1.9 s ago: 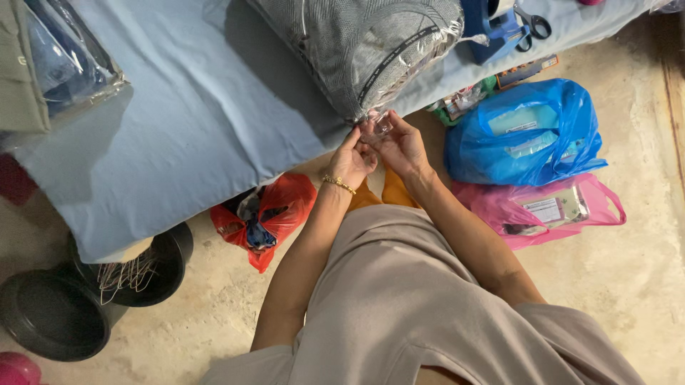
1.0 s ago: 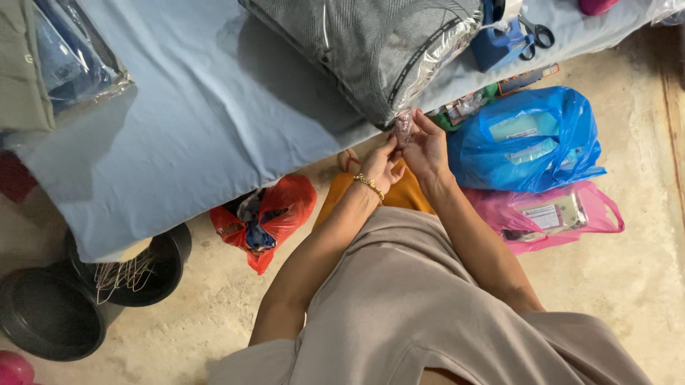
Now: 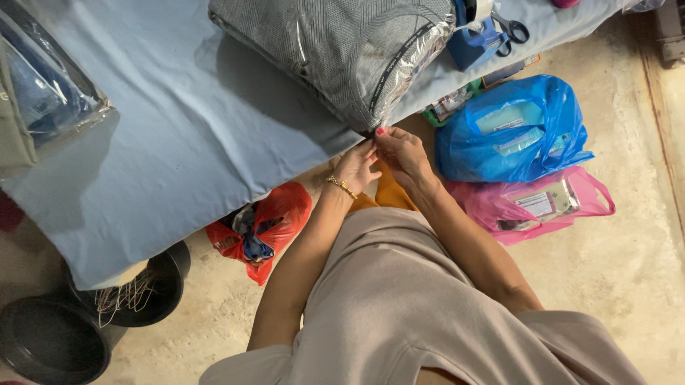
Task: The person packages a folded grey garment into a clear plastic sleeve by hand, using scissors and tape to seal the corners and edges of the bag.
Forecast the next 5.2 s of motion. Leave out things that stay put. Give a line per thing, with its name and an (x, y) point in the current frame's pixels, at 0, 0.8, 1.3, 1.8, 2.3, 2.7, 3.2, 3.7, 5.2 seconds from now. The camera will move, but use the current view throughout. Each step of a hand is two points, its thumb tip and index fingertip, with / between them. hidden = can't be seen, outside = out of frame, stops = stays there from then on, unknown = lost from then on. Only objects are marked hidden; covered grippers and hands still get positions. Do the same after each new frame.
grey garment in clear plastic sleeve: (334, 51) (337, 48) (341, 36) (341, 34) (340, 25) (341, 24) (344, 26) (336, 38) (346, 36)
right hand: (380, 133)/(380, 134) (387, 161)/(376, 136) (385, 158)/(384, 142) (389, 136)/(385, 138) (392, 146)/(397, 128) (387, 161)/(384, 138) (389, 138)/(387, 144) (384, 158)/(374, 135) (390, 156)/(384, 133)

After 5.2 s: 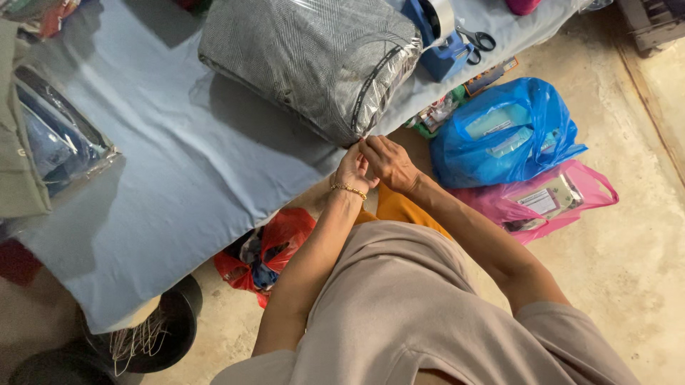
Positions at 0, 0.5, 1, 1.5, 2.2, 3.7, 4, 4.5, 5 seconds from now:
grey garment in clear plastic sleeve: (310, 59) (315, 53) (290, 50) (286, 58) (285, 55) (285, 60) (288, 59) (308, 74) (307, 68)
left hand: (358, 143)/(361, 143) (367, 141)/(381, 133) (329, 151)/(336, 152) (314, 157)/(321, 154) (329, 146)/(337, 146) (327, 149)/(335, 148) (330, 147)/(338, 147) (325, 152)/(330, 150) (328, 153)/(318, 150)
right hand: (369, 162)/(360, 141) (372, 145)/(374, 151) (475, 30)/(472, 32) (448, 38)/(450, 39) (448, 39)/(470, 2) (446, 66)/(450, 54) (455, 65)/(455, 61) (381, 113)/(379, 115) (333, 147)/(335, 149)

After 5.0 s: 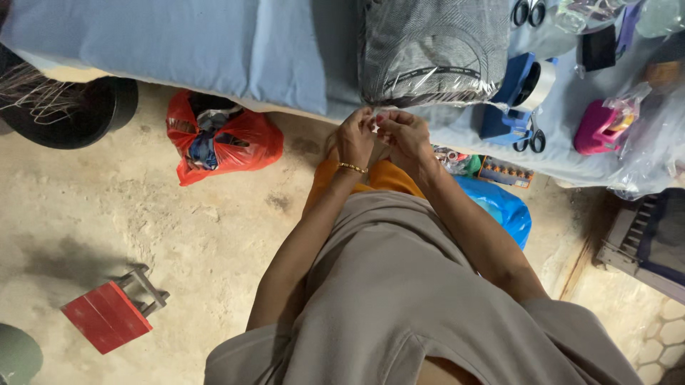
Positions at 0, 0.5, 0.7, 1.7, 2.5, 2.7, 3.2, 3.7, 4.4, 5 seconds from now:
grey garment in clear plastic sleeve: (432, 45) (440, 40) (440, 41) (437, 56) (438, 57) (438, 57) (433, 56) (424, 59) (392, 40) (387, 27)
left hand: (370, 118)/(368, 108) (374, 117)/(369, 110) (374, 119)/(375, 110) (375, 127)/(368, 126) (362, 125)/(366, 123) (370, 123)/(373, 124) (378, 120)/(376, 128) (372, 122)/(375, 130) (316, 87)/(314, 88) (331, 114)/(338, 121)
right hand: (382, 118)/(380, 121) (382, 112)/(383, 117) (382, 111)/(382, 115) (382, 122)/(378, 121) (380, 123)/(374, 128) (379, 123)/(374, 130) (374, 129)/(367, 137) (370, 132)/(367, 134) (396, 112)/(404, 81) (537, 152)/(542, 148)

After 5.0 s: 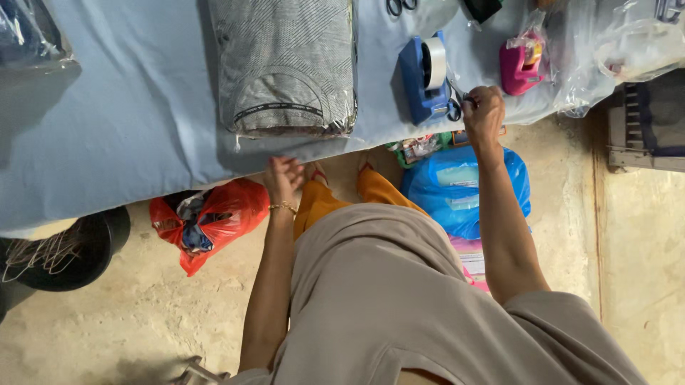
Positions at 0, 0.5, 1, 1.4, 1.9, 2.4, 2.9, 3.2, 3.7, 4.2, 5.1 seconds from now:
grey garment in clear plastic sleeve: (285, 59) (288, 66) (292, 82) (300, 78) (304, 79) (308, 74) (314, 73) (314, 73) (337, 35) (349, 26) (337, 22)
black-handled scissors: (458, 96) (462, 85) (432, 138) (386, 149) (376, 146) (378, 143) (381, 140) (364, 151) (328, 149) (303, 138) (298, 142)
left hand: (276, 156)/(286, 158) (349, 136)/(353, 138) (347, 147)/(345, 146) (349, 147)/(345, 145) (350, 147)/(347, 147) (352, 146)/(353, 147) (353, 145)/(354, 147) (318, 146)/(317, 150) (271, 129)/(269, 134) (279, 128)/(275, 132) (275, 132)/(272, 137)
right hand: (469, 101)/(471, 95) (461, 97)/(458, 90) (446, 155)/(418, 138) (409, 164)/(396, 157) (378, 161)/(378, 154) (388, 157)/(378, 148) (387, 147)/(386, 149) (378, 167)/(371, 161) (334, 160)/(335, 165) (309, 150)/(319, 152) (305, 157)/(306, 151)

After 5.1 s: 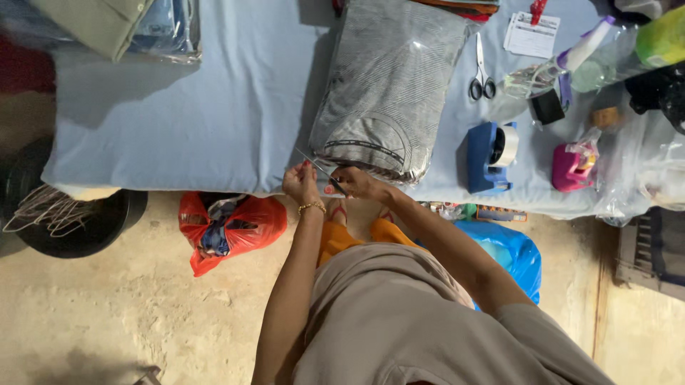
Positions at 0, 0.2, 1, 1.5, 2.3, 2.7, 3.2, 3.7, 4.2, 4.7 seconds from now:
grey garment in clear plastic sleeve: (387, 86) (382, 89) (397, 88) (397, 88) (371, 86) (348, 85) (318, 95) (343, 98) (400, 89) (395, 102)
black-handled scissors: (325, 175) (325, 180) (346, 158) (554, 171) (508, 180) stops
left hand: (307, 162)/(303, 165) (304, 164)/(300, 167) (344, 162)/(344, 155) (563, 162)/(569, 153) (429, 115)/(436, 93) (383, 138)/(395, 126) (361, 115)/(355, 87) (344, 151)/(351, 124) (412, 128)/(421, 94) (425, 192)/(448, 189)
right hand: (328, 190)/(330, 185) (331, 192)/(330, 186) (368, 183)/(365, 164) (564, 188)/(574, 191) (495, 84)/(500, 78) (414, 54)/(433, 60) (397, 74)/(402, 77) (406, 110)/(411, 133) (462, 153)/(457, 158) (429, 217)/(430, 218)

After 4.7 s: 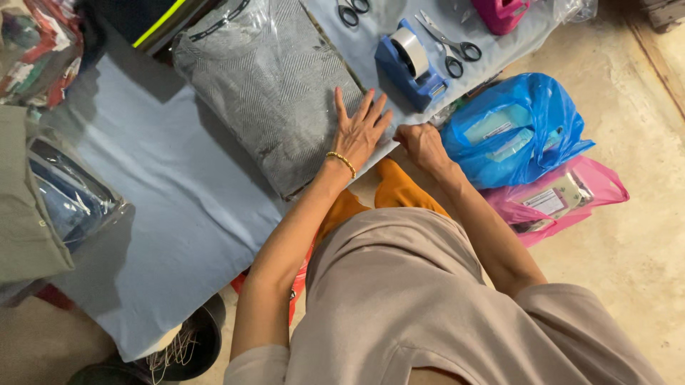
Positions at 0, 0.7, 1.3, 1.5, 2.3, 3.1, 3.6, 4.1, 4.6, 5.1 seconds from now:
grey garment in clear plastic sleeve: (273, 94) (291, 74) (291, 74) (291, 74) (287, 76) (283, 77) (287, 78) (294, 72) (292, 70) (289, 68)
left hand: (374, 128)/(389, 108) (444, 100)/(434, 84) (442, 97)/(433, 84) (441, 97)/(433, 82) (406, 118)/(406, 92) (395, 118)/(395, 119) (395, 117)/(398, 122) (401, 122)/(402, 122) (465, 77)/(465, 79) (461, 66)/(465, 63)
right hand: (400, 139)/(402, 140) (445, 66)/(445, 42) (446, 64)/(450, 38) (452, 82)/(454, 61) (449, 92)/(450, 73) (434, 127)/(437, 109) (410, 126)/(416, 115) (412, 120)/(412, 106) (411, 137)/(408, 121) (407, 146)/(403, 137)

